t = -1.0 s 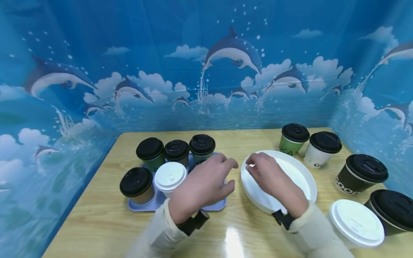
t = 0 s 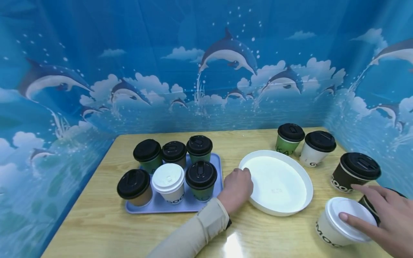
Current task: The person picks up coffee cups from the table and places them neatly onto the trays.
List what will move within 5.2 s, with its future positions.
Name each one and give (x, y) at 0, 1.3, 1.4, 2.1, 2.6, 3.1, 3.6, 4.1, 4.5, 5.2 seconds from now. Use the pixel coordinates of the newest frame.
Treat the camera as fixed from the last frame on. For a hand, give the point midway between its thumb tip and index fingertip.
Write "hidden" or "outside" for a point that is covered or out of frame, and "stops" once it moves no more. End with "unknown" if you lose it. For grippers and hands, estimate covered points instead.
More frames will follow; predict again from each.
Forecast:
white cup with white lid: (343, 223) (337, 220) (337, 217) (333, 206) (330, 201) (333, 193) (319, 188) (315, 187) (313, 185) (304, 180)
right hand: (349, 201) (331, 211) (331, 209) (329, 196) (327, 191) (331, 183) (318, 177) (312, 176) (310, 174) (300, 170)

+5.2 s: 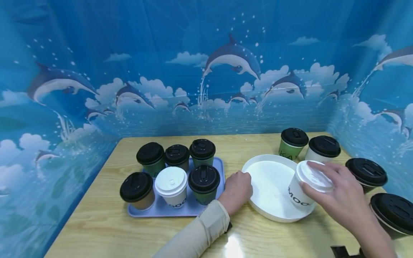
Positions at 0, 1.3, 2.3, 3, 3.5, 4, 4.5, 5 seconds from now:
white cup with white lid: (308, 184) (293, 172) (286, 163) (282, 159) stops
right hand: (304, 174) (290, 163) (283, 153) (279, 150) (278, 150) (291, 133) (292, 125) (289, 129)

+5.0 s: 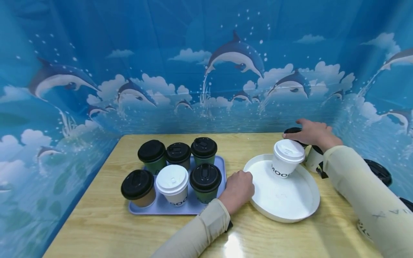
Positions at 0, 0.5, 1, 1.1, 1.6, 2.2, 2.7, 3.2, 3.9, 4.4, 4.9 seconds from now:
light green cup with black lid: (294, 137) (293, 136) (294, 135) (293, 132) (288, 126) (281, 125) (277, 124) (272, 124) (264, 131) (262, 136) (261, 141)
right hand: (292, 128) (292, 132) (294, 130) (294, 127) (288, 118) (281, 115) (277, 114) (271, 114) (262, 120) (258, 126) (257, 131)

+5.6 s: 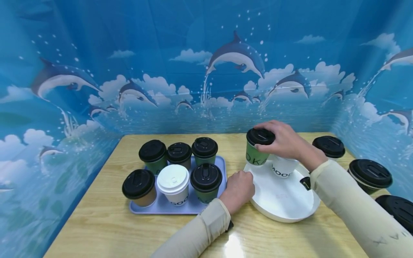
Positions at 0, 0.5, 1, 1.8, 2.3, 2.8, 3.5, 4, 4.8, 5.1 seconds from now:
light green cup with black lid: (259, 146) (260, 154) (261, 160) stops
white cup with black lid: (327, 149) (327, 149) (327, 149) (327, 149) (327, 149) (327, 149) (321, 155) (320, 154) stops
right hand: (255, 136) (256, 144) (255, 151) (255, 153) (258, 146) (302, 124) (318, 138) stops

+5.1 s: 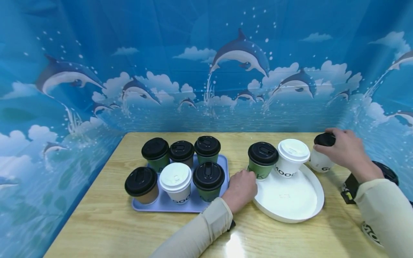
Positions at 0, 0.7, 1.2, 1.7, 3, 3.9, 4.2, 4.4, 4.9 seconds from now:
white cup with black lid: (325, 153) (327, 155) (331, 157) (330, 165) (319, 174) (314, 175) (314, 174) (314, 176) (314, 178)
right hand: (322, 138) (326, 139) (330, 140) (327, 148) (315, 159) (310, 162) stops

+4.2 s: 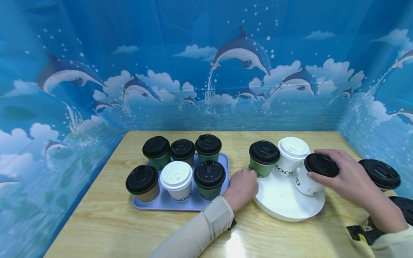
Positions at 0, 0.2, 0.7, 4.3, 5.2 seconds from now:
black cup with black lid: (392, 217) (392, 217) (392, 217) hidden (344, 191)

